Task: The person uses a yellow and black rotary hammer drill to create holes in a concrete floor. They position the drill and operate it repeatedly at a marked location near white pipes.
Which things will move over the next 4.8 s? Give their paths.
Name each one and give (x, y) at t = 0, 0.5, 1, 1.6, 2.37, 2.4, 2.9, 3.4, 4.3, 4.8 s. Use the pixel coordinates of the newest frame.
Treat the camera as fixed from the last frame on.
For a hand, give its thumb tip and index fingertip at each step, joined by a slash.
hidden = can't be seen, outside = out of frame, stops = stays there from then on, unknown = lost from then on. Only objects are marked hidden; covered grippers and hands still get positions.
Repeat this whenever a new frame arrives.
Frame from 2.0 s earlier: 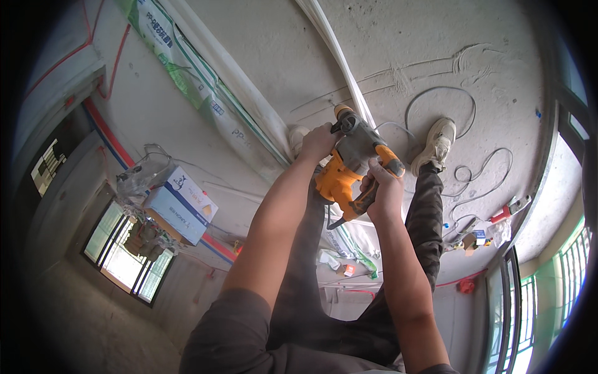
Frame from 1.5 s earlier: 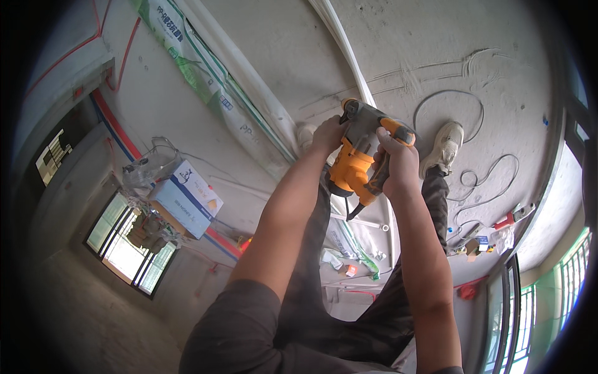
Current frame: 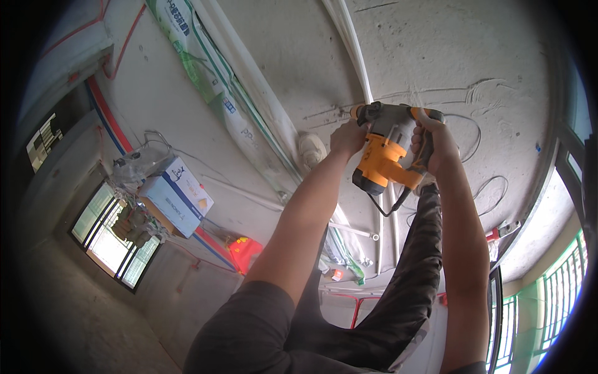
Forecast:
yellow and black rotary hammer drill: (389, 137) (398, 139) (400, 132) (395, 102) (392, 94) (392, 94) (390, 90) (391, 89) (393, 159) (375, 195)
left hand: (369, 123)/(358, 131) (376, 125)/(366, 131) (375, 120)/(365, 128) (370, 103)/(368, 117) (368, 99)/(369, 117) (368, 99)/(369, 117) (366, 98)/(368, 117) (365, 97)/(367, 115) (368, 145)/(362, 151) (365, 166)/(351, 163)
right hand: (421, 109)/(421, 122) (434, 114)/(431, 126) (431, 101)/(429, 114) (410, 55)/(415, 71) (399, 43)/(407, 60) (399, 43)/(407, 60) (393, 40)/(403, 55) (391, 40)/(402, 55) (421, 137)/(420, 149) (398, 213)/(393, 216)

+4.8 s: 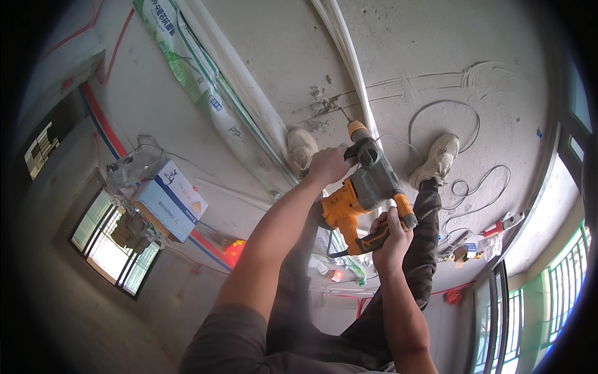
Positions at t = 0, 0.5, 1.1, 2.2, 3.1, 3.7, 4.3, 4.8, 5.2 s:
yellow and black rotary hammer drill: (368, 189) (354, 180) (378, 161) (393, 152) (382, 133) (389, 157) (373, 138) (372, 121) (358, 84)
left hand: (356, 158)/(341, 157) (347, 150)/(334, 147) (363, 137)/(349, 138) (369, 133)/(359, 139) (358, 117)/(351, 128) (363, 139)/(350, 148) (361, 124)/(358, 129) (359, 116)/(362, 122) (349, 94)/(362, 103)
right hand: (393, 206)/(388, 210) (376, 195)/(376, 197) (416, 159)/(414, 162) (425, 145)/(426, 150) (411, 111)/(413, 118) (422, 153)/(421, 153) (376, 138)/(382, 140) (353, 109)/(362, 109) (322, 68)/(333, 67)

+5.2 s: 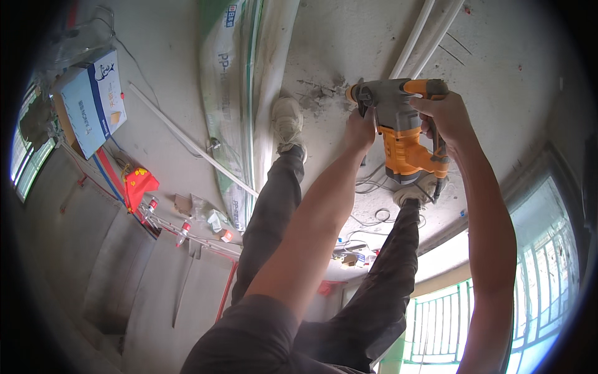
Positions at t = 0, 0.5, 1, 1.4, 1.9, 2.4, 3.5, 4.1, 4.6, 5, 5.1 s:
yellow and black rotary hammer drill: (399, 120) (391, 161) (376, 163) (338, 178) (267, 140) (246, 127) (234, 118) (238, 119) (282, 165) (370, 200) (381, 184)
left hand: (370, 109)/(370, 119) (367, 140)/(366, 138) (351, 143)/(345, 140) (322, 148)/(317, 145) (263, 146)/(267, 145) (238, 128)/(247, 122) (211, 119)/(218, 113) (212, 121)/(216, 118) (278, 130)/(277, 125) (343, 168)/(340, 157) (354, 154)/(350, 144)
right hand: (409, 105)/(415, 112) (407, 190)/(409, 184) (396, 188)/(396, 188) (340, 217)/(346, 216) (220, 163)/(243, 159) (194, 138)/(217, 142) (172, 124)/(196, 126) (174, 126)/(193, 127) (277, 191)/(282, 190) (391, 231)/(390, 230) (405, 208)/(404, 209)

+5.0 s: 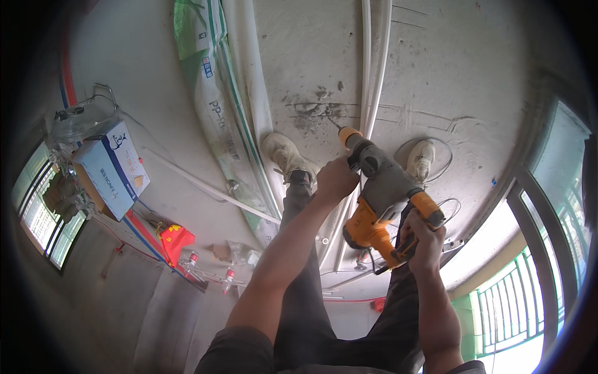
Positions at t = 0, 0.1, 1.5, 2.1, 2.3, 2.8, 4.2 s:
yellow and black rotary hammer drill: (383, 192) (390, 173) (386, 150) (387, 163) (397, 158) (386, 143) (395, 152)
left hand: (350, 170)/(346, 162) (358, 155)/(352, 147) (353, 141)/(349, 141) (351, 154)/(346, 151) (361, 147)/(357, 142) (351, 139)/(350, 138) (357, 146)/(355, 145)
right hand: (410, 213)/(409, 213) (419, 187)/(418, 189) (412, 156)/(413, 157) (420, 172)/(419, 170) (423, 173)/(423, 172) (410, 149)/(411, 150) (417, 157)/(418, 159)

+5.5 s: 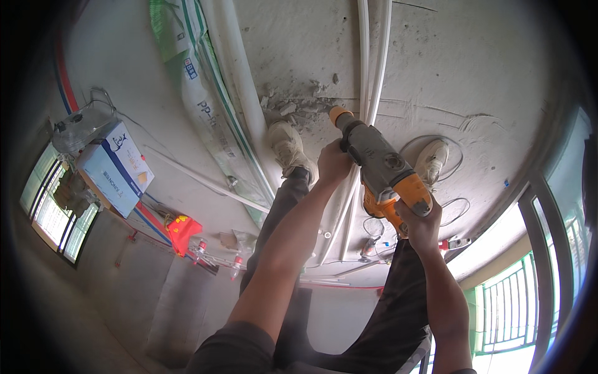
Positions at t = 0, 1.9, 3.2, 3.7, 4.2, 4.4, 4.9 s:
yellow and black rotary hammer drill: (382, 170) (386, 171) (395, 173) (399, 170) (414, 128) (416, 107) (412, 115)
left hand: (352, 149)/(348, 144) (365, 151)/(359, 142) (369, 154)/(363, 149) (371, 150)/(366, 145) (381, 128)/(379, 128) (382, 113)/(378, 113) (385, 124)/(382, 120)
right hand: (401, 200)/(405, 191) (389, 206)/(395, 201) (415, 198)/(418, 199) (421, 188)/(422, 186) (434, 129)/(437, 131) (425, 91)/(433, 92) (430, 120)/(431, 111)

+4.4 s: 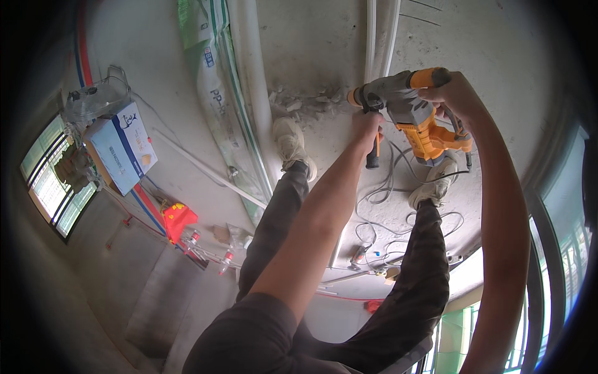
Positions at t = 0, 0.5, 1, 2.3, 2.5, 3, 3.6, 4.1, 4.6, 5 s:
yellow and black rotary hammer drill: (413, 112) (407, 117) (397, 90) (398, 139) (398, 140) (402, 174) (368, 140) (397, 163) (444, 209) (469, 208)
left hand: (381, 118)/(378, 117) (383, 127)/(380, 123) (384, 110)/(383, 114) (363, 134)/(363, 135) (361, 133)/(362, 136) (372, 156)/(369, 152) (343, 133)/(339, 133) (367, 158)/(366, 159) (409, 186)/(403, 183) (436, 186)/(430, 188)
right hand: (420, 95)/(428, 97) (420, 117)/(423, 111) (384, 78)/(389, 73) (416, 148)/(421, 150) (418, 142)/(421, 143) (420, 199)/(422, 197) (390, 162)/(392, 154) (409, 198)/(414, 189) (466, 259)/(469, 247) (490, 250)/(490, 241)

